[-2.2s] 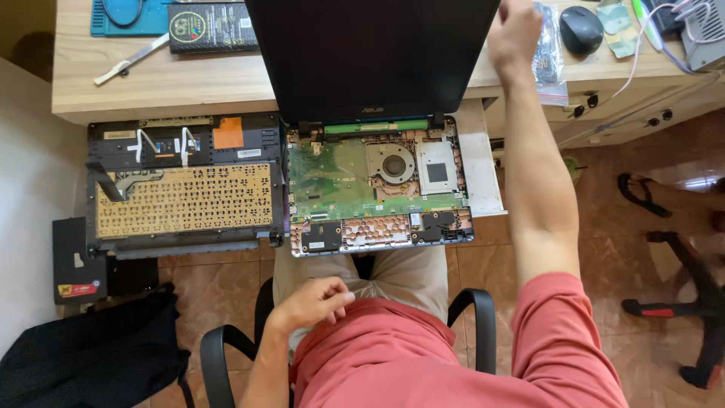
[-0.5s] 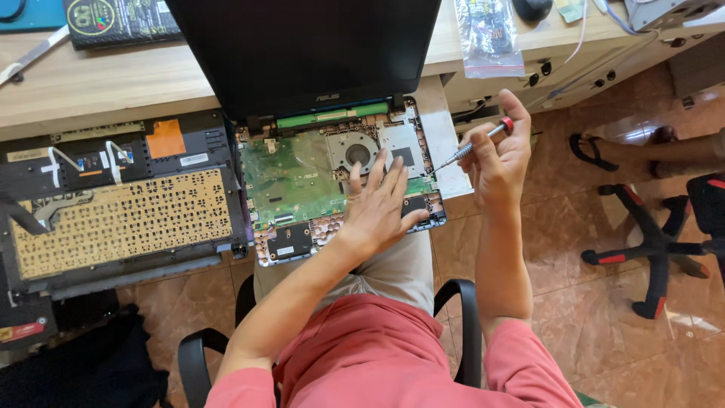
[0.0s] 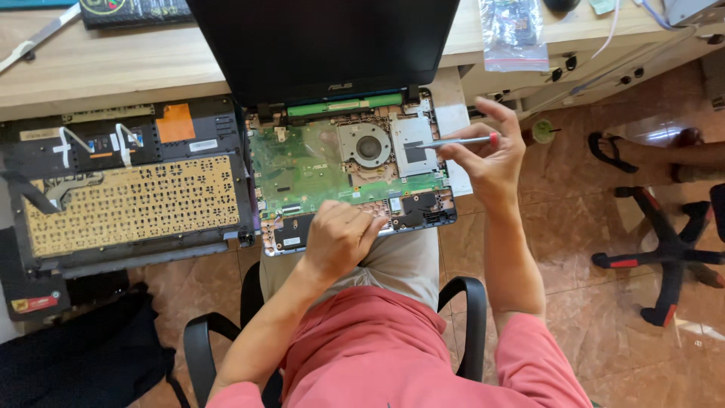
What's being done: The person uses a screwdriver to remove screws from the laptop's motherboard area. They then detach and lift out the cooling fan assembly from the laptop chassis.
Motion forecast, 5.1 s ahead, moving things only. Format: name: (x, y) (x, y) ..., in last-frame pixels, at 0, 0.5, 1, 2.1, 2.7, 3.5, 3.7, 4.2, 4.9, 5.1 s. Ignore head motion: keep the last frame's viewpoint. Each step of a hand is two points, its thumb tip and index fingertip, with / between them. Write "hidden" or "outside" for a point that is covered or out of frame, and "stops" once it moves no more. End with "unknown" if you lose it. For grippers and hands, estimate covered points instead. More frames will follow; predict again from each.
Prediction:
silver precision screwdriver with red cap: (457, 142) (415, 154) (414, 151) hidden hidden (399, 149) stops
left hand: (387, 222)/(369, 227) (395, 207)/(375, 167) (395, 200)/(375, 167) (399, 162)/(384, 110) (399, 156)/(391, 123) (386, 179)/(379, 121) (383, 182)/(376, 116) (375, 182)/(374, 124) (369, 182)/(374, 131) (367, 181)/(373, 135)
right hand: (441, 147)/(479, 101) (407, 157)/(411, 145) (404, 158)/(405, 145) (400, 148)/(405, 135) (399, 149)/(404, 139) (396, 158)/(399, 136) (404, 158)/(397, 143) (395, 154)/(391, 135) (403, 155)/(400, 141) (401, 158)/(395, 139)

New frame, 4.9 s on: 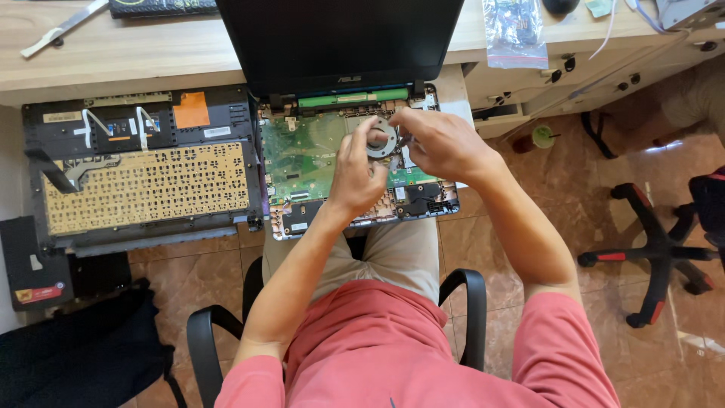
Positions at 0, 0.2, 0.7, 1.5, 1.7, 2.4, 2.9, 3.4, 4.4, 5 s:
silver precision screwdriver with red cap: (406, 139) (405, 139) (404, 137) (418, 134) (406, 136) (392, 129) (425, 117) (414, 112) (416, 84) (431, 121)
left hand: (373, 169)/(379, 119) (371, 169)/(378, 123) (370, 169)/(381, 134) (386, 153)/(385, 143) (344, 141)/(339, 129) (287, 143)/(287, 137) (175, 48)/(185, 44) (183, 46)/(179, 33) (177, 46)/(173, 34) (231, 95)/(210, 62)
right hand: (407, 143)/(403, 128) (404, 145)/(399, 126) (405, 144)/(397, 124) (417, 140)/(415, 122) (399, 142)/(397, 127) (387, 134)/(384, 120) (422, 122)/(426, 112) (408, 114)/(413, 110) (402, 86)/(411, 79) (426, 121)/(429, 116)

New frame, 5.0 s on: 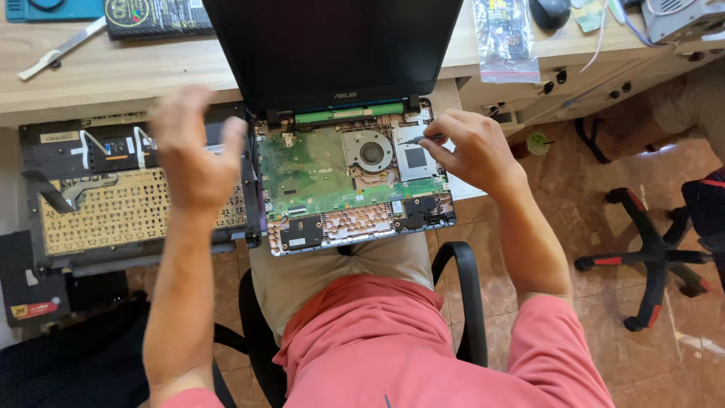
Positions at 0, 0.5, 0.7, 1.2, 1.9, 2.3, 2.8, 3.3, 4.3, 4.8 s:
silver precision screwdriver with red cap: (431, 141) (439, 151) (428, 149) (421, 150) (426, 152) (428, 137) (413, 124) (411, 122) hidden hidden
left hand: (234, 119)/(213, 89) (366, 176)/(366, 142) (368, 175)/(370, 143) (374, 176)/(387, 135) (369, 172)/(381, 108) (369, 180)/(358, 149) (369, 177)/(356, 151) (365, 179)/(356, 151) (383, 128)/(382, 81) (386, 122)/(375, 81)
right hand: (425, 140)/(429, 136) (433, 152)/(437, 148) (430, 156)/(436, 151) (422, 158)/(422, 141) (429, 161)/(429, 146) (431, 144)/(430, 127) (411, 124)/(410, 122) (408, 123)/(408, 121) (392, 117)/(385, 112) (388, 115)/(387, 100)

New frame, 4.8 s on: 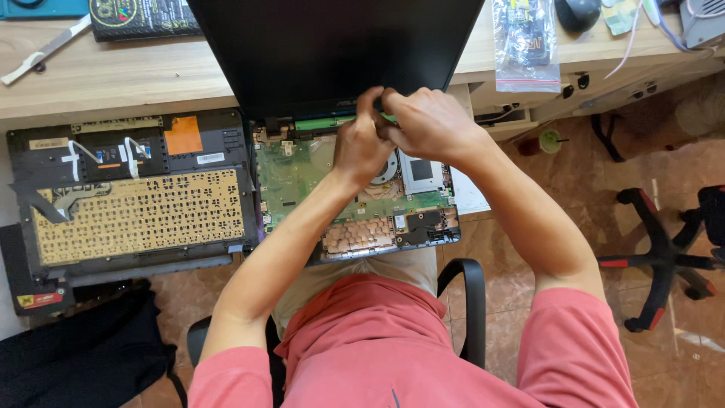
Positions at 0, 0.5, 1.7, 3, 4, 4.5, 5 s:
left hand: (390, 132)/(379, 90) (378, 175)/(368, 150) (386, 188)/(366, 150) (378, 189)/(367, 148) (381, 190)/(367, 148) (380, 178)/(366, 143) (357, 155)/(360, 147)
right hand: (392, 129)/(392, 113) (394, 128)/(390, 115) (385, 132)/(390, 106) (397, 126)/(392, 113) (394, 131)/(391, 119) (407, 133)/(402, 125) (411, 142)/(412, 124)

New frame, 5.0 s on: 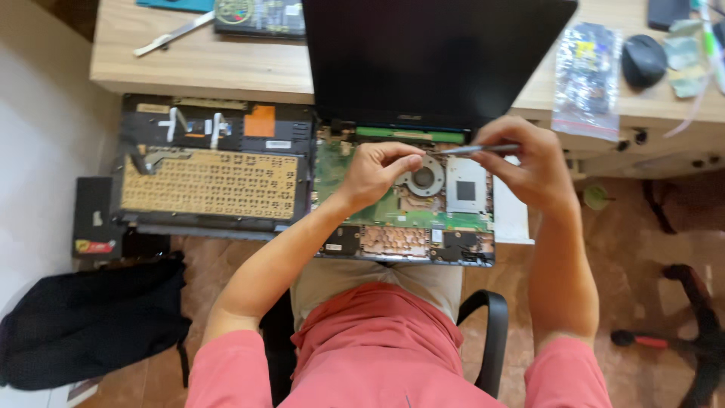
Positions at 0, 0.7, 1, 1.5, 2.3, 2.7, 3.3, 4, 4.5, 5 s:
silver precision screwdriver with red cap: (476, 150) (507, 177) (540, 178) (556, 123) (544, 77) (544, 77) (544, 77) (544, 77) (544, 77) hidden
tiny screw: (426, 153) (348, 112) (321, 97) (271, 71) stops
left hand: (419, 159)/(424, 153) (269, 65)/(258, 39) (266, 65)/(266, 44) (252, 52)/(256, 48) (258, 62)/(250, 48) (261, 64)/(250, 49) (261, 67)/(250, 48) (262, 67)/(251, 48) (266, 66)/(253, 49) (260, 66)/(250, 49)
right hand: (473, 156)/(478, 139) (502, 182)/(512, 176) (529, 175)/(540, 174) (555, 132)/(563, 137) (597, 66)/(596, 72) (427, 201)/(438, 168) (422, 196)/(430, 155) (422, 197)/(427, 146) (576, 56)/(572, 62) (587, 46)/(604, 31)

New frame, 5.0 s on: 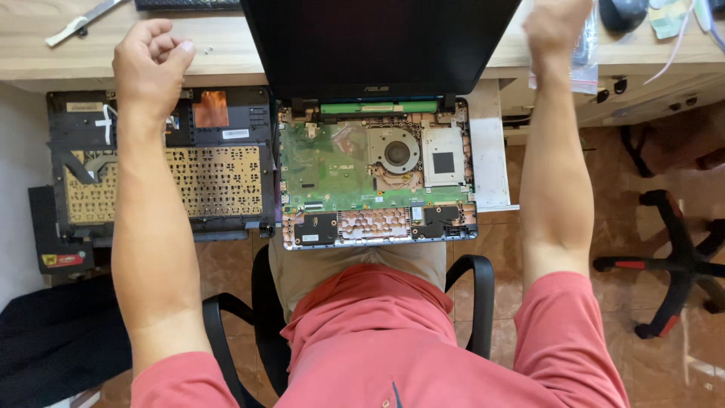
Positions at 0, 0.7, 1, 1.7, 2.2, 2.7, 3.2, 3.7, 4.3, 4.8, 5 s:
metal tweezers: hidden (486, 148) (434, 170) (388, 183) (373, 179) (383, 167) (356, 188) (532, 17) hidden hidden hidden
left hand: (189, 45)/(173, 26) (319, 172)/(311, 185) (347, 207)/(339, 191) (354, 209)/(345, 195) (358, 210)/(348, 196) (358, 209)/(348, 194) (360, 210)/(354, 181) (335, 214)/(325, 236) (361, 198)/(356, 194) (375, 183)/(373, 173) (363, 178)/(367, 169)
right hand: outside (485, 154)/(485, 147) (424, 173)/(423, 159) (390, 190)/(387, 176) (385, 187)/(389, 176) (387, 175)/(389, 167) (366, 194)/(348, 179) (533, 24)/(529, 19) (407, 170)/(410, 166) (392, 187)/(397, 181) (389, 186)/(395, 182)

